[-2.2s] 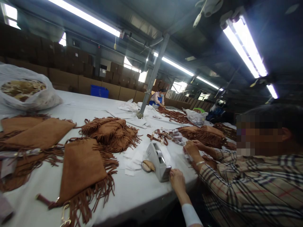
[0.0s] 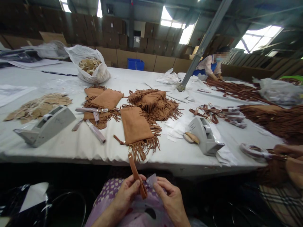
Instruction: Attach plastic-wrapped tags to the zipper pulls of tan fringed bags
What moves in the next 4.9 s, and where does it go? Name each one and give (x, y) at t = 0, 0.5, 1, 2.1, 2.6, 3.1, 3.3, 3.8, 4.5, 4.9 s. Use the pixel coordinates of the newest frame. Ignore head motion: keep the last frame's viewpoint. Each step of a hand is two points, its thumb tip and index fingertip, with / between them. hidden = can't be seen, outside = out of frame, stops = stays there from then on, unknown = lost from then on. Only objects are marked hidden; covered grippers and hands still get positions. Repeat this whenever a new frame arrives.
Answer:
tan wrist strap with gold clasp: (137, 176) (135, 172) (136, 171) (134, 169) (135, 170) (133, 180) (132, 177) (135, 174) (156, 177) (133, 158)
translucent plastic sleeve: (151, 183) (154, 193) (149, 197) (146, 196) (145, 197) (147, 187) (140, 186) (145, 200) (166, 186) (166, 189)
left hand: (141, 180)/(145, 178) (139, 174)/(141, 173) (140, 174)/(141, 176) (139, 172)/(140, 173) (140, 175)/(142, 176) (135, 181)/(140, 179) (137, 181)/(139, 181) (139, 177)/(130, 161) (158, 179)/(159, 183) (157, 175)/(157, 179)
right hand: (154, 183)/(151, 185) (157, 193)/(151, 193) (154, 197)/(147, 198) (152, 194)/(147, 202) (150, 192)/(147, 200) (149, 187)/(146, 183) (143, 187)/(140, 184) (153, 194)/(148, 197) (169, 182)/(165, 185) (169, 185)/(165, 190)

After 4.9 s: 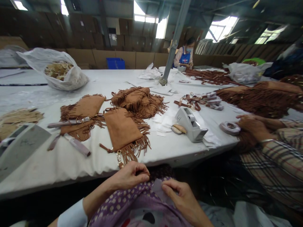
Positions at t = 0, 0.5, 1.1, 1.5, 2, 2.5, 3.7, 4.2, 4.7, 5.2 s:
tan wrist strap with gold clasp: (121, 166) (122, 168) (122, 169) (138, 182) (122, 177) (95, 177) (108, 166) (114, 165) (113, 167) (112, 169)
translucent plastic sleeve: (160, 189) (155, 189) (150, 191) (148, 194) (134, 200) (82, 219) (90, 188) (106, 177) (110, 175) (106, 180)
left hand: (149, 177)/(150, 181) (148, 180)/(152, 185) (145, 185)/(152, 185) (135, 183)/(142, 177) (122, 170)/(126, 169) (91, 188)/(98, 190) (112, 156)/(111, 165) (121, 149)/(123, 154) (122, 145)/(121, 151) (117, 144)/(116, 150)
right hand: (163, 184)/(160, 189) (158, 183)/(155, 190) (153, 185)/(150, 191) (144, 191)/(144, 198) (125, 177)/(127, 187) (104, 169)/(104, 175) (117, 153)/(115, 154) (122, 149)/(120, 149) (129, 144)/(127, 143) (115, 153)/(117, 158)

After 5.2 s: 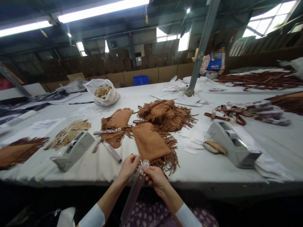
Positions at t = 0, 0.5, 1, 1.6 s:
tan wrist strap with gold clasp: (139, 182) (137, 186) (136, 188) (136, 188)
left hand: (144, 157)/(142, 163) (142, 169)/(142, 176) (140, 170)/(141, 178) (140, 174)/(142, 178)
right hand: (142, 166)/(143, 172) (143, 161)/(144, 172) (140, 170)/(142, 175) (140, 172)/(142, 176)

